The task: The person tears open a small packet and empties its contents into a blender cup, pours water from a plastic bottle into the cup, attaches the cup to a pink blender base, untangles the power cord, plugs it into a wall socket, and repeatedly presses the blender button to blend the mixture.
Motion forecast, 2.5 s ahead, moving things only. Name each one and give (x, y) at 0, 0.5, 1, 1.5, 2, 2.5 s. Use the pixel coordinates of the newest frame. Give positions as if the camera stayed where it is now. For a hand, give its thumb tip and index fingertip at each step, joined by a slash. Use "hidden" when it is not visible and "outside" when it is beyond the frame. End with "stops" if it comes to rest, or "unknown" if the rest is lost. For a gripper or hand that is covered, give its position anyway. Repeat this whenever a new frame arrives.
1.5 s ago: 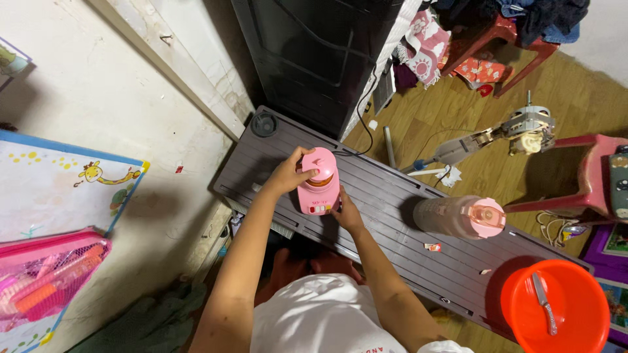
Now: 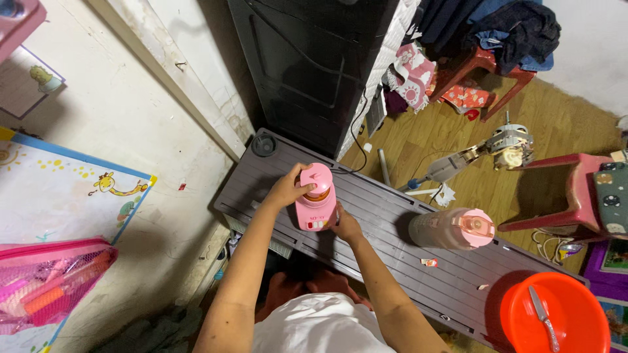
left hand: (315, 187)/(308, 170) (314, 189)/(310, 167) (300, 193)/(298, 161) (331, 188)/(326, 153) (350, 192)/(348, 157) (362, 201)/(363, 164)
right hand: (330, 227)/(338, 199) (334, 222)/(338, 194) (342, 208)/(349, 178) (353, 189)/(375, 159) (391, 188)/(415, 157) unknown

